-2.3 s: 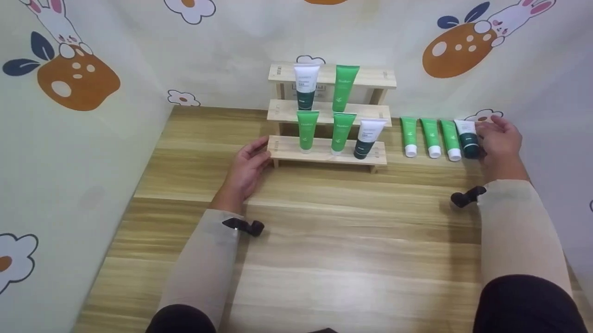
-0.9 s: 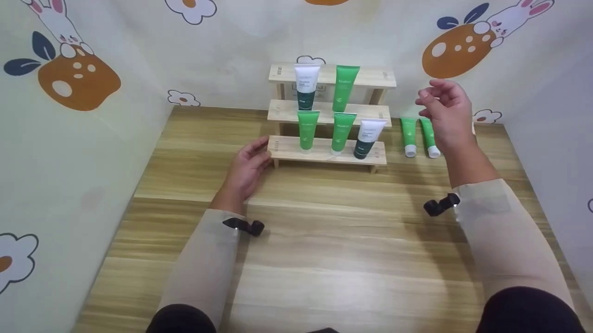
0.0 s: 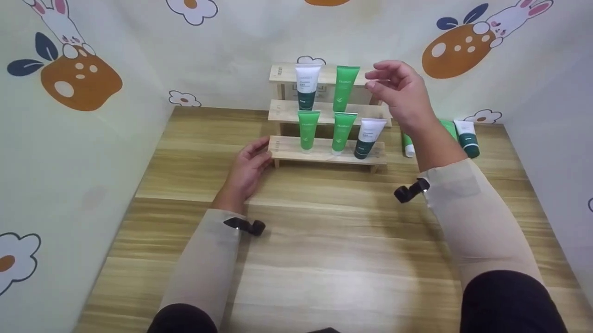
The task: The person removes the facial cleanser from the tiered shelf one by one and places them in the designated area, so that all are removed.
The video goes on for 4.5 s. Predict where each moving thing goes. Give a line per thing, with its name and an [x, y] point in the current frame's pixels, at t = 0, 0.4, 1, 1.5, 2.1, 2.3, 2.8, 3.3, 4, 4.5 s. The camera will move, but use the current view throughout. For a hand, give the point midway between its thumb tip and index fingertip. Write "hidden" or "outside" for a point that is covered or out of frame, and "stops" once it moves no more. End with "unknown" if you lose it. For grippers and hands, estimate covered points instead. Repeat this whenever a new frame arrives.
green cleanser tube with white cap: [345, 89] [344, 89] [351, 91] [381, 95] [406, 99] [412, 101] [418, 120] [410, 152] [403, 171] [398, 176]
right hand: [367, 77] [353, 74] [361, 77] [391, 79] [420, 81] [427, 84] [432, 102] [418, 132] [405, 146] [399, 152]

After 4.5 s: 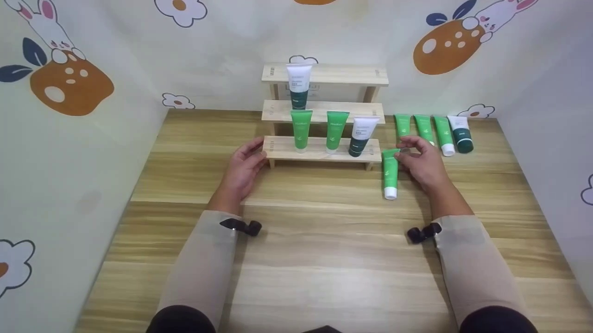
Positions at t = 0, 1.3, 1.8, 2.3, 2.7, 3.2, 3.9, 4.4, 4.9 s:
white and dark green cleanser tube: [298, 87] [298, 87] [298, 87] [298, 87] [298, 87] [298, 87] [299, 87] [307, 86] [339, 88]
right hand: [394, 149] [399, 147] [403, 135] [392, 113] [372, 91] [333, 72] [303, 73] [312, 74] [345, 75]

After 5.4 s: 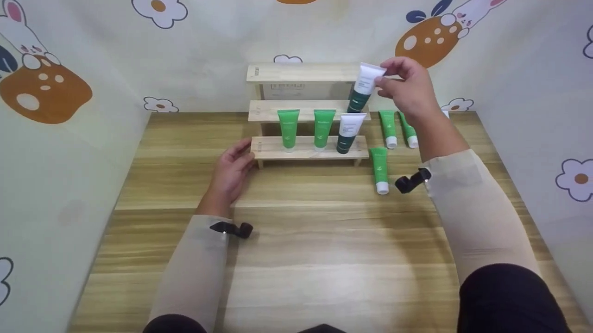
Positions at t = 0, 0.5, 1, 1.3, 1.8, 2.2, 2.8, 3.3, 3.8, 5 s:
white and dark green cleanser tube: [364, 88] [398, 105] [402, 125] [406, 134] [408, 147] [407, 154] [405, 165] [401, 168] stops
right hand: [373, 75] [411, 89] [414, 109] [416, 117] [417, 129] [415, 133] [409, 141] [404, 147] [404, 148] [399, 132]

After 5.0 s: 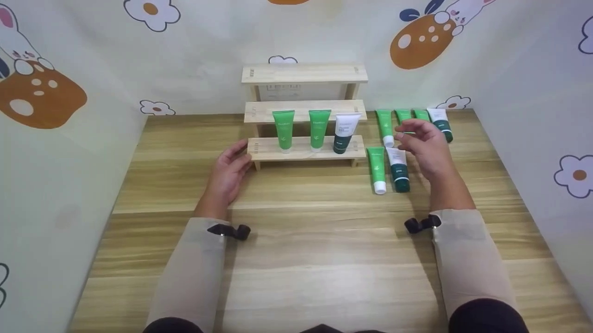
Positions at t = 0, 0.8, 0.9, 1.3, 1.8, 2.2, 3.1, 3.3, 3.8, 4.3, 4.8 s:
white and dark green cleanser tube: [345, 133] [345, 133] [345, 133] [345, 133] [351, 135] [360, 134] [403, 136] [415, 139] [423, 147] [426, 154] [423, 162]
right hand: [395, 131] [366, 118] [364, 118] [353, 121] [360, 121] [369, 120] [414, 121] [425, 121] [433, 128] [436, 132] [430, 139]

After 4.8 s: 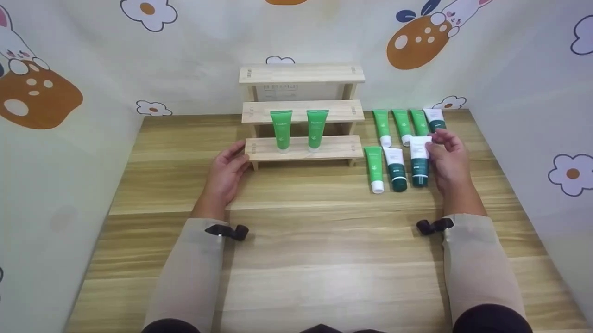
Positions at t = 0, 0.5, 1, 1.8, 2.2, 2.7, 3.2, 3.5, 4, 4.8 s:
right hand: [427, 139] [419, 143] [417, 145] [419, 146] [419, 146] [420, 144] [407, 129] [380, 124] [346, 121] [322, 117]

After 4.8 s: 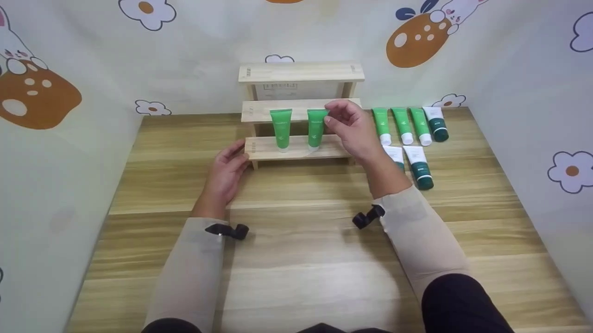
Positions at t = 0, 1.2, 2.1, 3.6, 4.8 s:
green cleanser tube with white cap: [316, 130] [359, 133] [425, 139] [441, 162] [436, 167]
right hand: [322, 115] [367, 116] [436, 117] [446, 137] [440, 143]

